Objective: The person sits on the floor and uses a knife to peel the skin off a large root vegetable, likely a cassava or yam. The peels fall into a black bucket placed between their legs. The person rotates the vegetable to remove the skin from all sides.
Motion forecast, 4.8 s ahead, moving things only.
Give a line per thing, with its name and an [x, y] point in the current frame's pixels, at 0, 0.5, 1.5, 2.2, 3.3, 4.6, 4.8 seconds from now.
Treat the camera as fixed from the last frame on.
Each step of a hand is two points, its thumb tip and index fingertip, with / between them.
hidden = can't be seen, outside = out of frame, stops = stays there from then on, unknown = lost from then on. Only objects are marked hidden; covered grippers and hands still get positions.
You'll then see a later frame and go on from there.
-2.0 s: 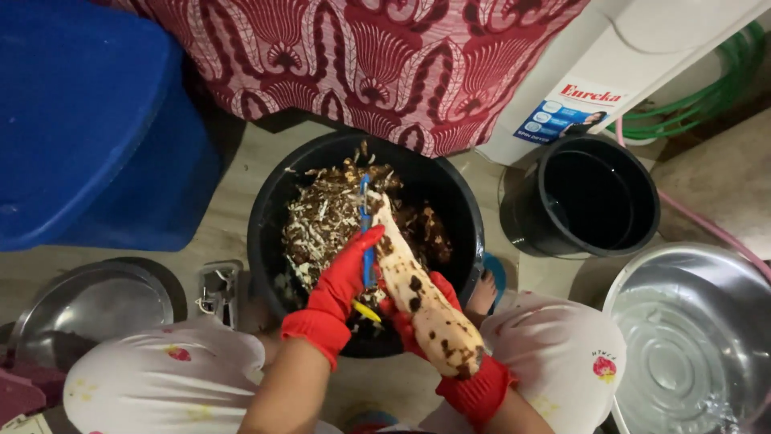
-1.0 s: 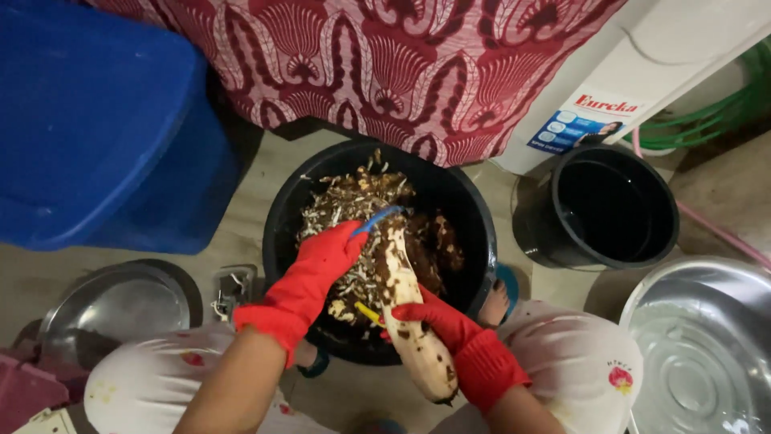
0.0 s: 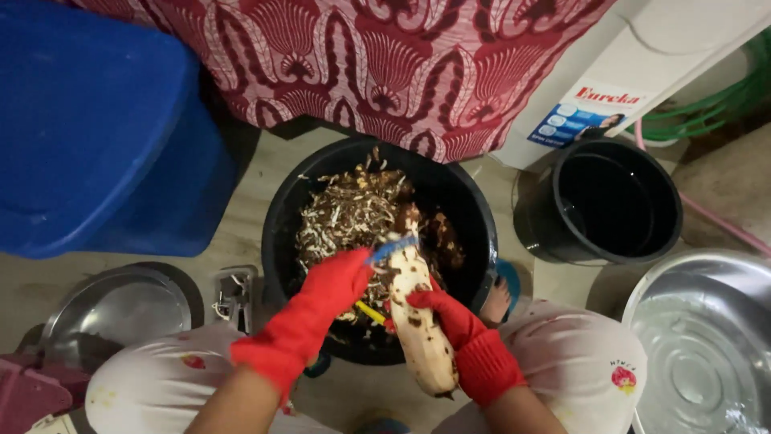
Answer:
large peeled cassava root: [418, 307] [417, 302] [415, 306] [412, 304] [401, 307] [408, 280] [415, 285]
blue peeler: [388, 250] [386, 264] [366, 215] [367, 236] [368, 237] [386, 231] [397, 266]
left hand: [372, 270]/[367, 264] [368, 285]/[361, 287] [362, 239]/[355, 242] [356, 251]/[346, 257] [349, 254]/[343, 266] [397, 250]/[387, 236] [388, 284]/[382, 269]
right hand: [407, 302]/[401, 272] [415, 284]/[398, 273] [416, 296]/[393, 298] [405, 318]/[400, 263] [389, 333]/[388, 275] [388, 302]/[393, 274] [401, 297]/[406, 282]

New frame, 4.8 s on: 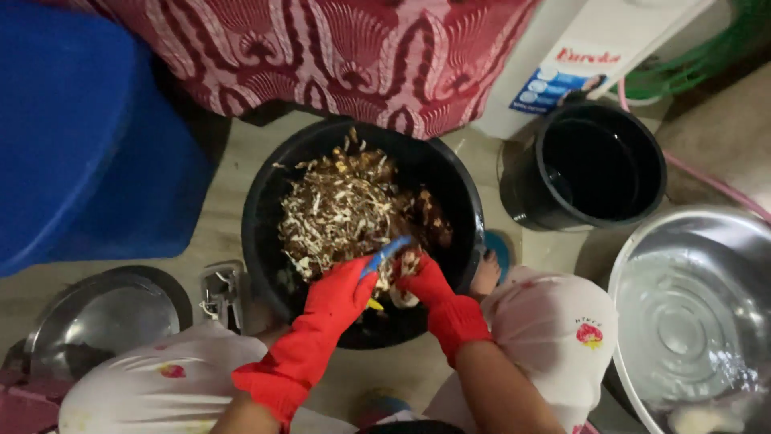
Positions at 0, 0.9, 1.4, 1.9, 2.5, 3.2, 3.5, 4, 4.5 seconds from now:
large peeled cassava root: [404, 272] [392, 245] [392, 244] [395, 245] [389, 242] [381, 243] [382, 241] [392, 240] [389, 240]
blue peeler: [382, 256] [356, 267] [400, 262] [424, 278] [377, 245] [370, 251] [351, 241] [382, 240] [379, 237]
left hand: [374, 275]/[367, 260] [363, 277]/[357, 271] [401, 283]/[390, 270] [415, 293]/[412, 280] [379, 263]/[370, 262] [372, 270]/[366, 265] [354, 256]/[351, 262] [382, 251]/[374, 258] [381, 253]/[371, 257]
right hand: [391, 285]/[394, 270] [403, 245]/[411, 238] [414, 273]/[410, 258] [404, 264]/[421, 241] [395, 281]/[431, 240] [394, 285]/[427, 232] [394, 284]/[426, 235] [424, 232]/[414, 236] [425, 235]/[421, 236]

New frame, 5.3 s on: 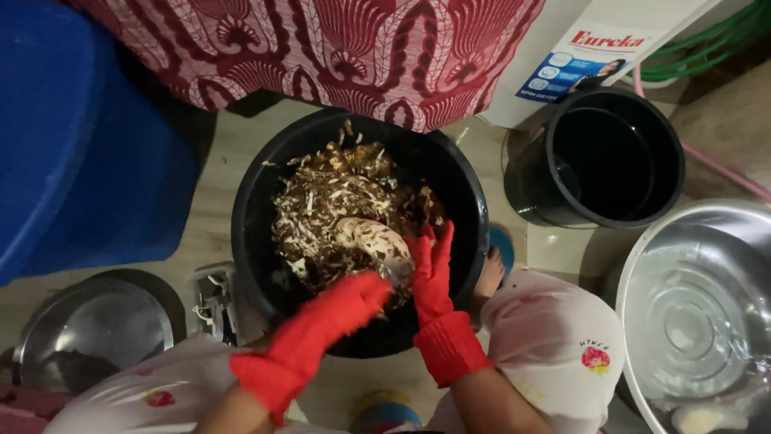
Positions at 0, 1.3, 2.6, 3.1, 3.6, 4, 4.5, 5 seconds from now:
large peeled cassava root: [377, 242] [385, 245] [390, 249] [384, 253] [380, 247] [371, 217] [371, 238] [402, 225]
blue peeler: [393, 274] [404, 266] [334, 287] [366, 268] stops
yellow-handled metal peeler knife: [359, 294] [359, 294] hidden hidden [337, 303] [303, 323] [293, 275] [289, 227]
left hand: [385, 281]/[378, 297] [396, 283]/[402, 303] [356, 287]/[361, 289] [377, 297]/[372, 299] [343, 287]/[343, 286] [322, 260]/[329, 220] [397, 259]/[358, 215] [353, 208]/[344, 179]
right hand: [426, 243]/[453, 225] [441, 239]/[427, 232] [429, 265]/[422, 248] [389, 224]/[374, 211] [413, 288]/[392, 280] [407, 303]/[400, 263] [352, 290]/[358, 233] [375, 237]/[388, 183]

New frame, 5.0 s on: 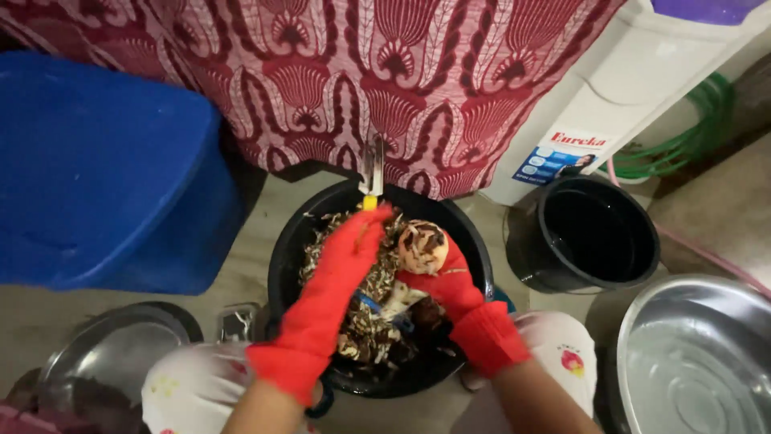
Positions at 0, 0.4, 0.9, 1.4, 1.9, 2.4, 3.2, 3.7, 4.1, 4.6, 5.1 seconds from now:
large peeled cassava root: [420, 253] [436, 211] [430, 205] [420, 213] [419, 210] [418, 209] [419, 212] [416, 212] [418, 210] stops
yellow-handled metal peeler knife: [371, 195] [406, 182] [398, 174] [391, 167] [395, 174] [399, 183] [398, 184] [400, 181] [403, 180] [405, 184] [405, 190]
left hand: [389, 226]/[383, 206] [392, 197]/[393, 175] [394, 189]/[402, 173] [384, 184]/[390, 170] [421, 222]/[398, 151] [427, 225]/[403, 158] [425, 227]/[401, 158] [423, 222]/[399, 164] [422, 215]/[401, 167] [422, 218]/[408, 164] [418, 214]/[411, 173]
right hand: [398, 262]/[412, 219] [429, 243]/[423, 200] [413, 235]/[415, 196] [400, 242]/[412, 207] [397, 239]/[410, 200] [399, 238]/[415, 192] [402, 238]/[416, 198] [401, 235]/[415, 199] [405, 228]/[421, 196] [396, 233]/[413, 200] [401, 227]/[418, 203]

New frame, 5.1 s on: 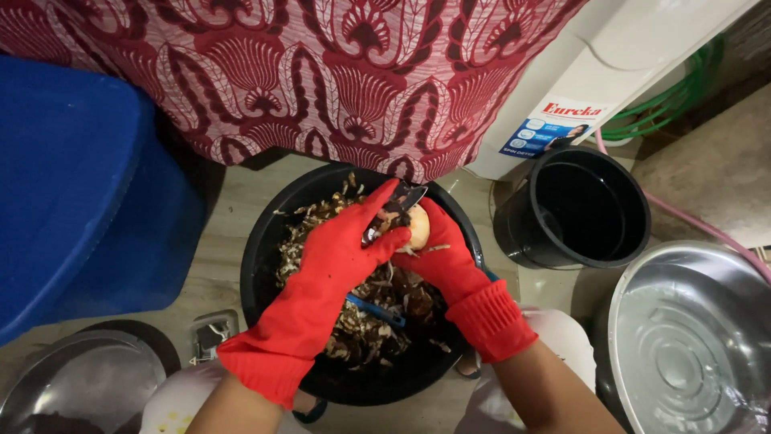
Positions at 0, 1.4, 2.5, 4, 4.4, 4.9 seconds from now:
large peeled cassava root: [410, 227] [425, 219] [453, 201] [436, 209] [409, 197] [360, 273]
yellow-handled metal peeler knife: [390, 213] [328, 185] [338, 209] [308, 183] [287, 224] [271, 194]
left hand: [406, 232]/[394, 179] [333, 202]/[321, 152] [376, 227]/[334, 160] [342, 200]/[308, 180] [299, 179]/[290, 166] [309, 172]/[281, 145]
right hand: [387, 244]/[404, 214] [426, 220]/[435, 190] [497, 172]/[469, 165] [483, 183]/[443, 192] [527, 186]/[450, 167] [397, 296]/[366, 267]

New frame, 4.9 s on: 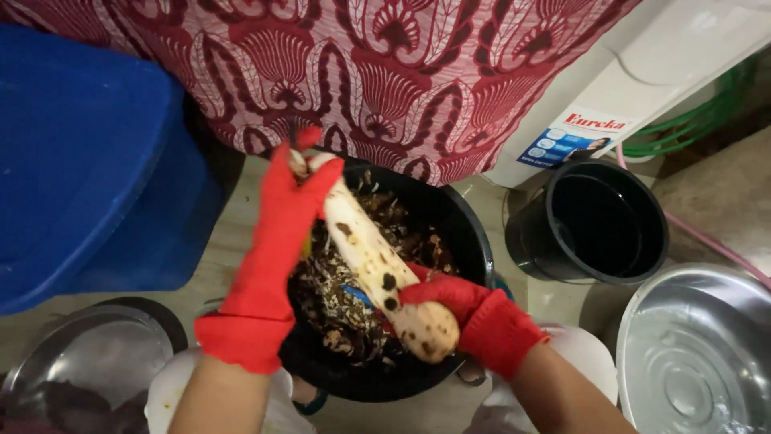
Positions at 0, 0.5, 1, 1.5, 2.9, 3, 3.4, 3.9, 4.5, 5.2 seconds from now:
large peeled cassava root: [379, 265] [440, 201] [438, 200] [436, 203] [459, 186] [458, 189] [455, 188] [457, 191] [450, 197] [440, 204]
yellow-handled metal peeler knife: [300, 181] [407, 213] [414, 215] [416, 225] [436, 233] [434, 231] [426, 224] [411, 235] [405, 230] [400, 216]
left hand: [338, 162]/[313, 134] [410, 224]/[393, 210] [411, 237]/[399, 219] [414, 250]/[401, 223] [408, 265]/[423, 227] [402, 253]/[422, 224] [425, 250]/[422, 231] [390, 251]/[413, 212] [381, 248]/[409, 206] [396, 229]/[388, 204]
right hand: [415, 290]/[384, 261] [416, 237]/[427, 193] [419, 243]/[425, 193] [406, 237]/[424, 189] [434, 225]/[459, 175] [434, 227]/[455, 179] [430, 220]/[448, 179] [432, 222]/[449, 181] [425, 218]/[436, 192] [422, 242]/[434, 195]

